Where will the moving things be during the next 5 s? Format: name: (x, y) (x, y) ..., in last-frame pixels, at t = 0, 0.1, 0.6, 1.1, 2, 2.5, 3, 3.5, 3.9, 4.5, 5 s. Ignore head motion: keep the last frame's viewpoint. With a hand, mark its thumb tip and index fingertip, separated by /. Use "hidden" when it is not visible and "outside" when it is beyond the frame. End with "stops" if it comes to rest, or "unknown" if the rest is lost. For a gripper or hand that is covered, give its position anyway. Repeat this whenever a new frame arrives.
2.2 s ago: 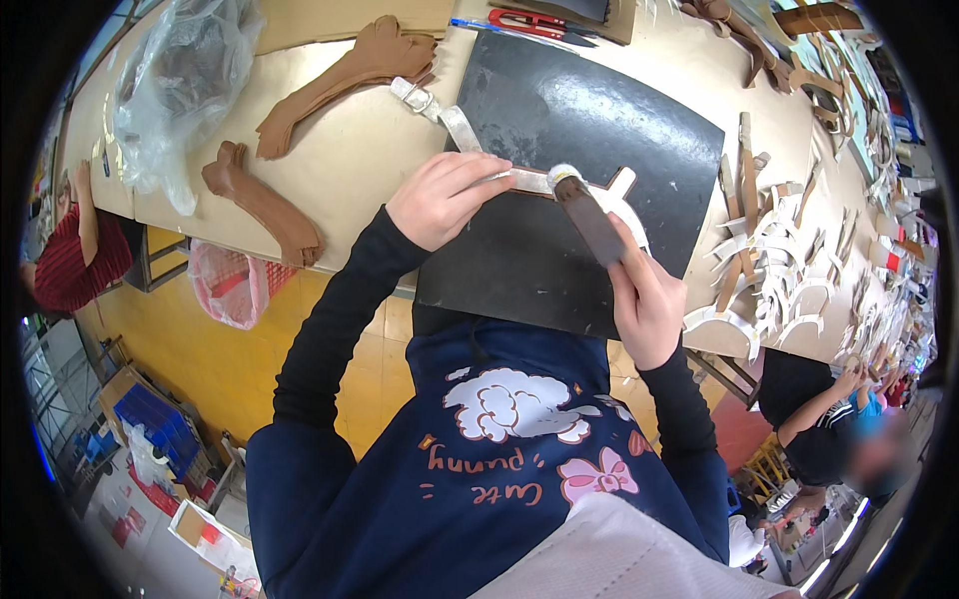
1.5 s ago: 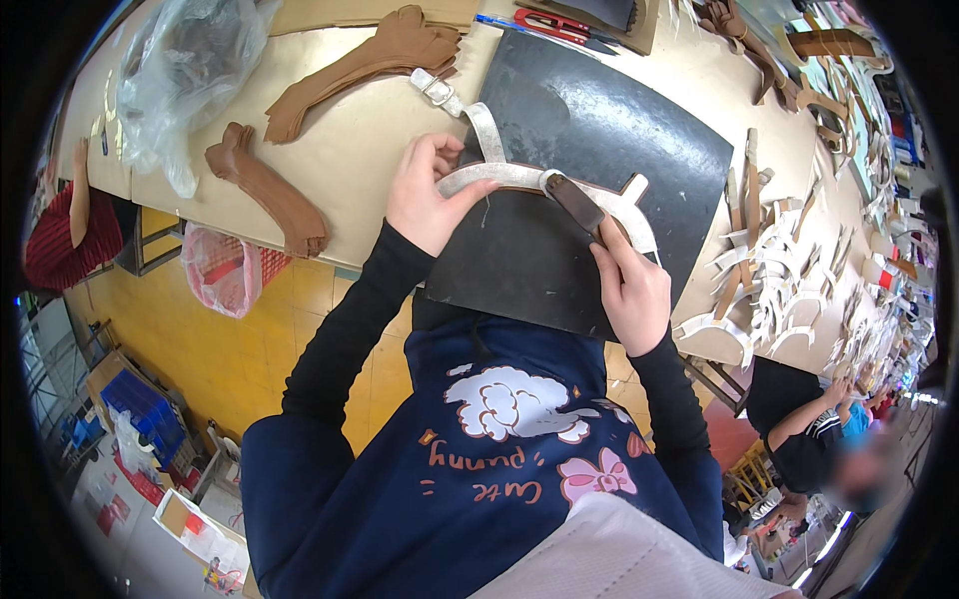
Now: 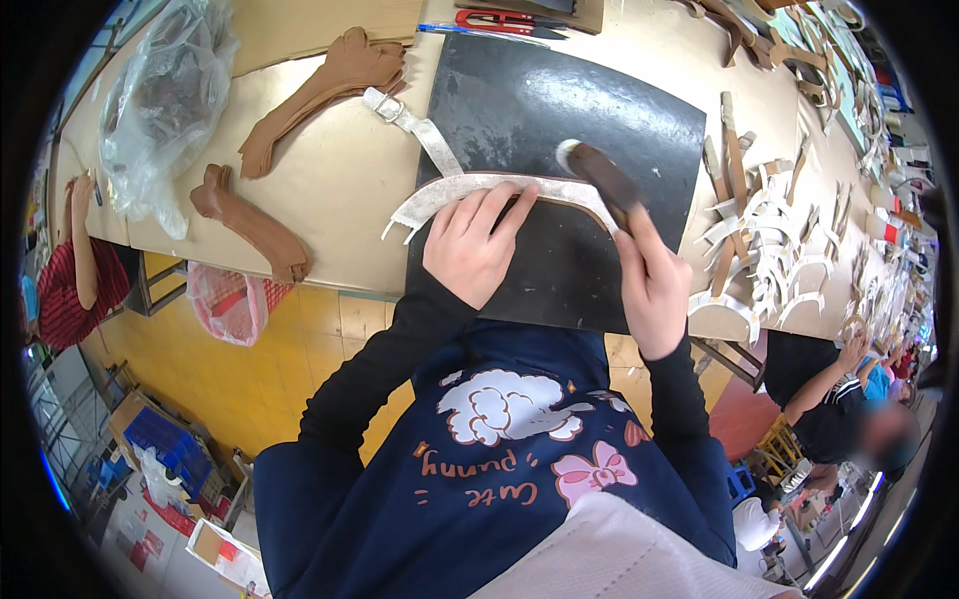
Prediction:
hammer with dark wooden handle: (625, 214) (644, 247) (600, 221) (602, 209) (573, 222) (559, 200) (559, 209) (521, 250) (614, 248) (629, 264) (700, 235)
white and brown sandal upper with buckle: (517, 186) (515, 185) (519, 183) (518, 184) (508, 185) (502, 185) (497, 185) (516, 187) (516, 187) (528, 190) (545, 197)
left hand: (504, 229)/(530, 189) (503, 228)/(531, 188) (504, 233)/(536, 191) (508, 233)/(533, 191) (498, 227)/(495, 187) (461, 204)/(464, 191) (437, 193)/(441, 181) (408, 197)/(394, 172) (467, 219)/(480, 198) (537, 219)/(555, 181) (570, 203)/(573, 184)
right hand: (619, 246)/(623, 200) (629, 248)/(633, 213) (597, 242)/(598, 197) (606, 239)/(609, 192) (571, 233)/(569, 184) (563, 218)/(552, 173) (555, 229)/(550, 175) (527, 255)/(514, 209) (605, 265)/(607, 213) (622, 282)/(630, 239) (697, 253)/(711, 230)

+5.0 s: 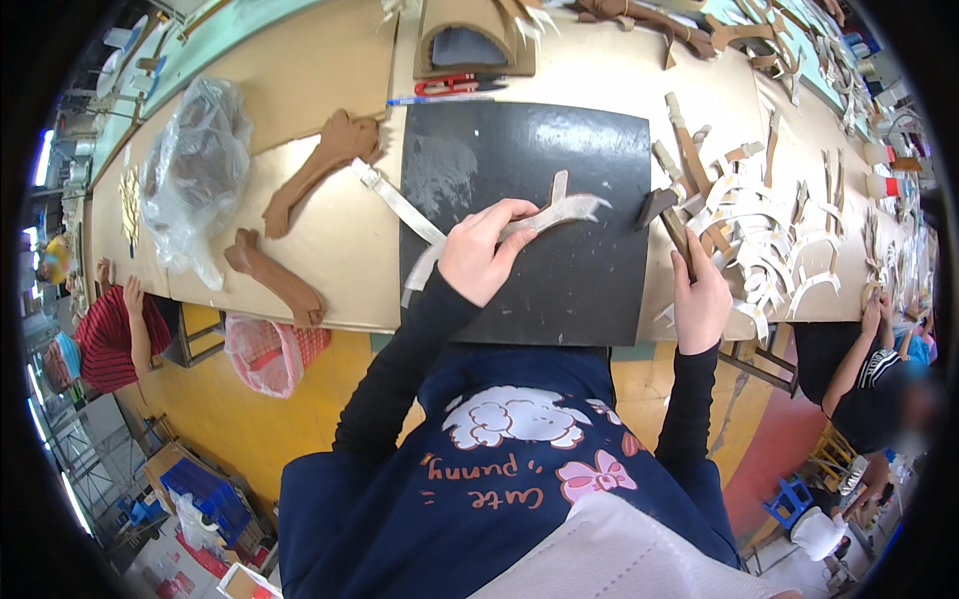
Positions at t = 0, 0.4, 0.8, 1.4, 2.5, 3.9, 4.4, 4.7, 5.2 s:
hammer with dark wooden handle: (679, 240) (692, 264) stops
white and brown sandal upper with buckle: (509, 229) (521, 194) (514, 233) (537, 253) (542, 267) (537, 207) (528, 216) (541, 241) (482, 245)
left hand: (528, 230)/(528, 213) (425, 160)/(471, 182) (352, 194)/(382, 166) (512, 279)/(505, 236) (494, 273)/(492, 256) (527, 227)/(525, 195) (521, 263)/(529, 210) (531, 251)/(531, 226) (443, 239)/(450, 216)
right hand: (679, 258)/(688, 232) (578, 215)/(572, 156) (514, 257)/(502, 206) (542, 273)/(540, 233) (550, 275)/(553, 251) (598, 209)/(569, 170) (540, 238)/(544, 228) (567, 265)/(567, 244) (490, 249)/(488, 207)

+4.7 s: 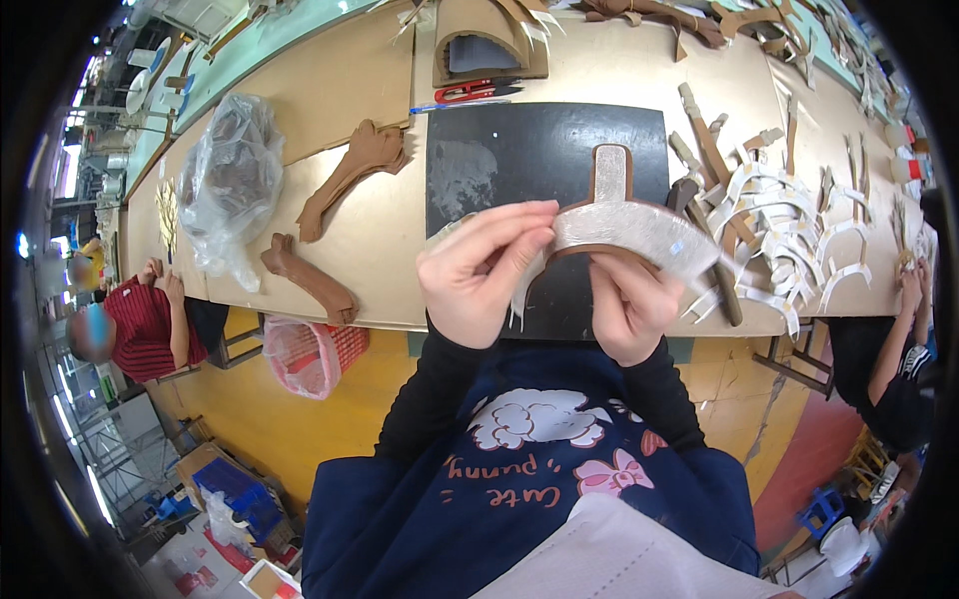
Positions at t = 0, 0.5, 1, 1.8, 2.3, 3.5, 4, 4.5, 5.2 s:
white and brown sandal upper with buckle: (556, 234) (500, 239) (504, 252) (522, 260) (532, 240) (554, 250) (563, 242) stops
left hand: (545, 242)/(544, 218) (460, 233)/(467, 212) (467, 247)/(474, 218) (491, 267)/(487, 248) (530, 248)/(505, 239) (528, 245)/(533, 226) (552, 244)/(549, 235) (547, 245)/(548, 233) (550, 242)/(540, 235)
right hand: (582, 255)/(579, 234) (504, 241)/(499, 200) (505, 248)/(490, 216) (524, 232)/(512, 237) (530, 234)/(508, 227) (563, 240)/(568, 225) (566, 244)/(575, 229) stops

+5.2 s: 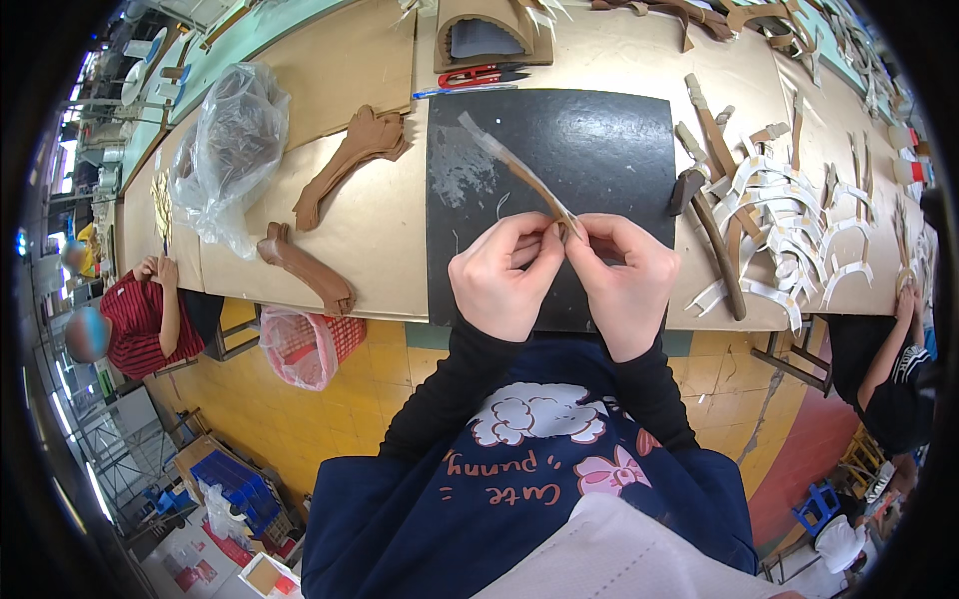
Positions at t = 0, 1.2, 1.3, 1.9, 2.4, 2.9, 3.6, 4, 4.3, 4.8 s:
white and brown sandal upper with buckle: (566, 228) (538, 250) (540, 250) (540, 241) (540, 251) (556, 254) (551, 259) (557, 226) (561, 255) (559, 251)
left hand: (555, 230)/(544, 224) (512, 239)/(519, 220) (516, 253)/(520, 224) (530, 244)/(530, 235) (524, 217)/(506, 207) (544, 237)/(542, 219) (533, 235)/(536, 222) (537, 226)/(534, 217) (538, 226)/(542, 214) (541, 226)/(534, 221)
right hand: (573, 230)/(578, 222) (556, 242)/(550, 237) (557, 240)/(557, 231) (553, 248)/(551, 249) (556, 236)/(553, 237) (560, 233)/(564, 223) (558, 235)/(561, 229) (557, 231)/(566, 227) stops

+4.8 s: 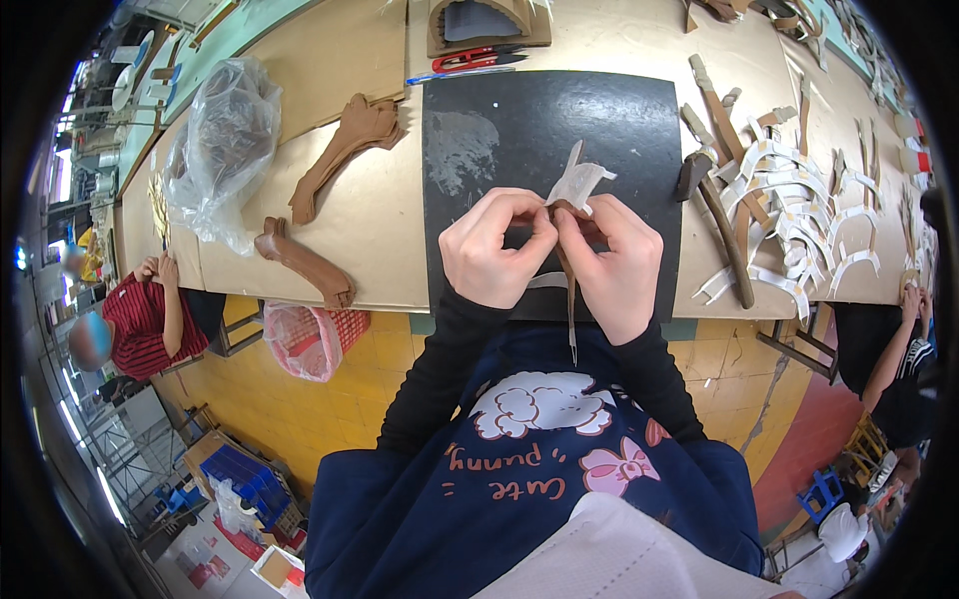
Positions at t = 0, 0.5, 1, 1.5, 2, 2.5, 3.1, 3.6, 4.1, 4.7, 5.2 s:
white and brown sandal upper with buckle: (562, 240) (558, 231) (560, 207) (565, 175) (500, 159) (513, 192) (515, 208) (523, 255) (528, 252) (525, 268) (534, 277)
left hand: (543, 213)/(535, 209) (539, 210)/(532, 205) (558, 218)/(555, 188) (457, 208)/(463, 184) (489, 250)/(493, 231) (510, 244)/(503, 232) (516, 256)/(513, 268) (478, 250)/(495, 276) (497, 261)/(499, 279) (522, 285)/(495, 273) (520, 282)/(519, 283)
right hand: (564, 215)/(568, 211) (564, 216)/(568, 212) (568, 219)/(572, 173) (547, 203)/(523, 170) (501, 229)/(513, 210) (527, 241)/(532, 239) (526, 261)/(540, 263) (569, 238)/(566, 264) (530, 273)/(551, 272) (529, 283)/(545, 281) (555, 274)/(565, 292)

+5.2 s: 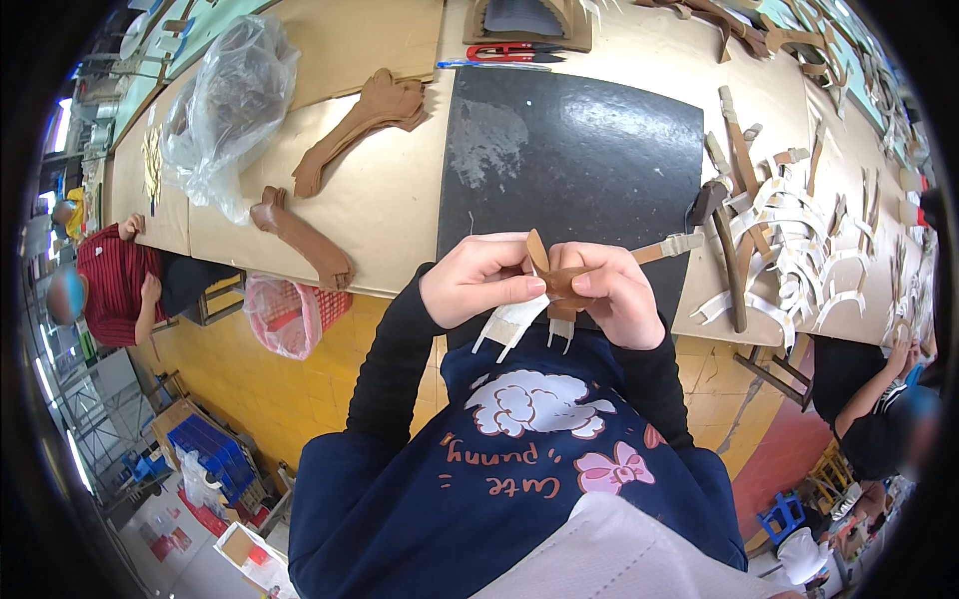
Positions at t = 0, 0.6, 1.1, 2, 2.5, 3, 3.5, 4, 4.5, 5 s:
white and brown sandal upper with buckle: (553, 282) (555, 281) (563, 278) (581, 315) (576, 312) (580, 312) (575, 329) (584, 323) stops
left hand: (538, 285)/(534, 286) (549, 280)/(537, 276) (546, 286)/(526, 292) (565, 321)/(538, 322) (552, 313)/(526, 321) (567, 294)/(550, 292) (558, 333)/(548, 323) (568, 311)/(560, 309) (586, 322)/(560, 306) (580, 310)/(559, 320)
right hand: (577, 282)/(582, 300) (576, 285)/(586, 300) (604, 253)/(598, 279) (583, 289)/(586, 316) (593, 278)/(589, 311) (577, 275)/(592, 300) (571, 336)/(592, 331) (593, 316)/(592, 325) (588, 302)/(596, 316) (584, 319)/(595, 324)

